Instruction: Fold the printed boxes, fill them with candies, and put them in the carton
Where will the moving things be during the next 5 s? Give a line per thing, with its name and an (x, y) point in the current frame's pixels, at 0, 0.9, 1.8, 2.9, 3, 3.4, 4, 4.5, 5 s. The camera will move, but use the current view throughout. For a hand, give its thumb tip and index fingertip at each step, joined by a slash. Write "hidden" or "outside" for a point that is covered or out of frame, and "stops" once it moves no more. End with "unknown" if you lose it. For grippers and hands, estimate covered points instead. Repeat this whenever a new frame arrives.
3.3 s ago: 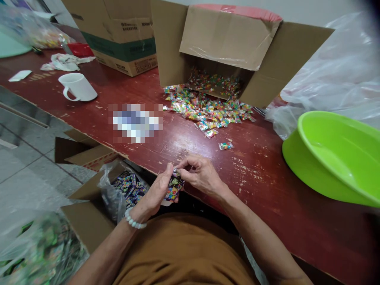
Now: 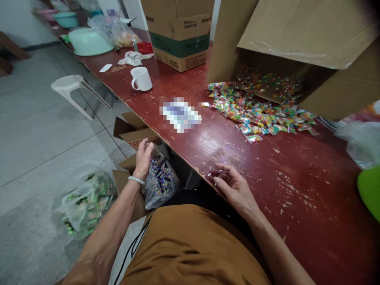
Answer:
small printed candy box: hidden (198, 138) (213, 162) (208, 179) (209, 178) (209, 174) (210, 176) stops
left hand: (154, 142)/(153, 137) (197, 136)/(189, 136) (229, 174)/(223, 172) (215, 156)/(221, 161) (211, 152)/(221, 159) (211, 149)/(223, 155) (215, 154)/(221, 167) (216, 155)/(222, 163) (215, 154)/(220, 154)
right hand: (215, 177)/(215, 166) (225, 160)/(227, 151) (224, 160)/(219, 162) (221, 164)/(216, 166) (220, 162)/(217, 168) (219, 159)/(216, 161) (219, 160)/(219, 165) (223, 157)/(219, 163) (220, 160)/(222, 164)

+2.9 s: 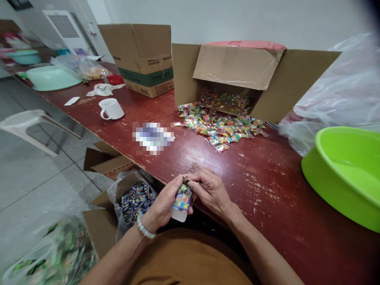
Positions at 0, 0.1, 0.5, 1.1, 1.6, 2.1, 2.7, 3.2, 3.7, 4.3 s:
small printed candy box: (182, 199) (183, 198) (183, 193) (184, 195) (185, 194) (186, 193) (188, 198) (189, 202) (189, 201) (191, 206)
left hand: (185, 175)/(194, 177) (181, 172)/(195, 175) (181, 169)/(196, 171) (185, 173)/(195, 183) (186, 173)/(196, 178) (186, 173)/(193, 170) (183, 172)/(197, 189) (189, 176)/(200, 186) (189, 176)/(198, 174) (190, 185)/(196, 179)
right hand: (190, 181)/(188, 184) (189, 180)/(188, 186) (188, 178)/(187, 180) (188, 178)/(190, 182) (191, 175)/(191, 180) (190, 177)/(193, 181) (190, 180)/(188, 184) (191, 181)/(194, 186) (192, 181)/(197, 187) (189, 194)/(190, 191)

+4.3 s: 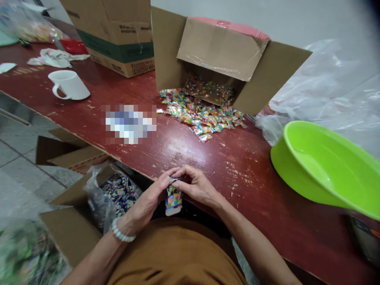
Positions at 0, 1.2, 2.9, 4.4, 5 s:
small printed candy box: (173, 197) (165, 189) hidden hidden hidden
small printed candy box: hidden hidden hidden (154, 144) (162, 173)
small clear candy packet: (205, 138) (169, 175) hidden hidden hidden
left hand: (172, 177)/(179, 169) (169, 200)/(174, 178) (89, 166)/(97, 161) (153, 142)/(143, 141) (164, 166)/(174, 174)
right hand: (171, 185)/(172, 182) (174, 172)/(170, 176) (174, 181)/(176, 165) (178, 158)/(180, 150) (173, 158)/(174, 148)

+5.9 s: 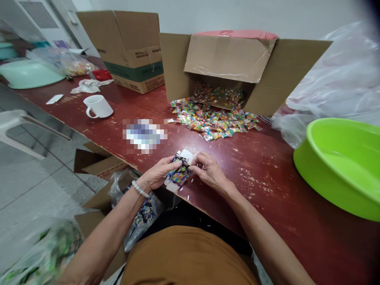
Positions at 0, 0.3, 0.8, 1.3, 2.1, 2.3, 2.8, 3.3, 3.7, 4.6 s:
small printed candy box: (181, 172) (183, 174) (178, 192) (179, 194) (181, 198) (182, 185) (185, 185) (185, 194) (180, 192) (178, 190)
left hand: (184, 162)/(187, 164) (171, 152)/(165, 142) (182, 200)/(193, 198) (188, 209)/(192, 203) (191, 209)/(194, 206) (194, 193)/(191, 194) (188, 185)/(174, 166) (183, 180)/(184, 178) (181, 173)/(185, 173) (179, 170)/(189, 170)
right hand: (190, 167)/(193, 169) (193, 167)/(196, 170) (188, 177)/(191, 180) (190, 183)/(189, 183) (195, 210)/(174, 175) (193, 185)/(191, 153) (190, 175)/(189, 167) (187, 176)/(190, 176) (186, 176)/(184, 177) (180, 173)/(182, 174)

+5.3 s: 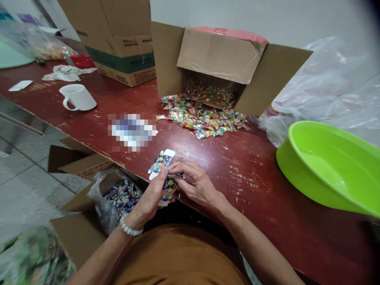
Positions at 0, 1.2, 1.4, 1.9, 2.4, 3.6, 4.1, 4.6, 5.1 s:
small printed candy box: (169, 189) (157, 196) (165, 196) (168, 193) (165, 199) (145, 196) hidden hidden hidden
small printed candy box: (161, 163) (161, 163) (161, 163) (161, 163) (161, 163) (161, 163) (160, 168) (157, 173) (140, 180)
small clear candy packet: hidden (196, 152) (171, 179) hidden hidden hidden hidden hidden hidden
left hand: (168, 169)/(180, 170) (164, 197)/(166, 183) (173, 197)/(175, 183) (176, 200)/(176, 183) (168, 181)/(173, 171) (143, 177)/(154, 171) (150, 163)/(146, 158) (163, 170)/(153, 169) (148, 181)/(152, 183)
right hand: (174, 179)/(165, 178) (189, 155)/(195, 156) (172, 180)/(171, 182) (175, 179)/(174, 165) (168, 188)/(170, 170) unknown

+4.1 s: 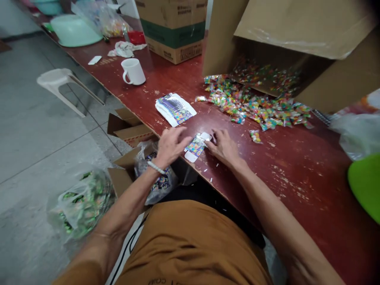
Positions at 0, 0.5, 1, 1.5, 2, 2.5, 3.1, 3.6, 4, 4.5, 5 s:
small printed candy box: (197, 146) (197, 149) (187, 148) (183, 152) (182, 153) (197, 158) (198, 169) (202, 172) (203, 168) (203, 172) (184, 196)
left hand: (189, 139)/(186, 134) (202, 148)/(193, 145) (196, 153)/(195, 157) (204, 150)/(198, 158) (203, 162)/(198, 159) (203, 160)/(188, 142) (202, 158)/(197, 153) (202, 149)/(210, 161) (203, 145)/(214, 168) (207, 148)/(213, 151) (185, 205)/(186, 193)
right hand: (207, 142)/(210, 133) (204, 138)/(205, 138) (191, 140)/(198, 124) (195, 139)/(199, 140) (195, 150)/(201, 132) (204, 147)/(203, 140) (202, 150)/(204, 156) (207, 153)/(206, 155) (207, 150)/(207, 153) (212, 159)/(205, 157) (247, 135)/(247, 136)

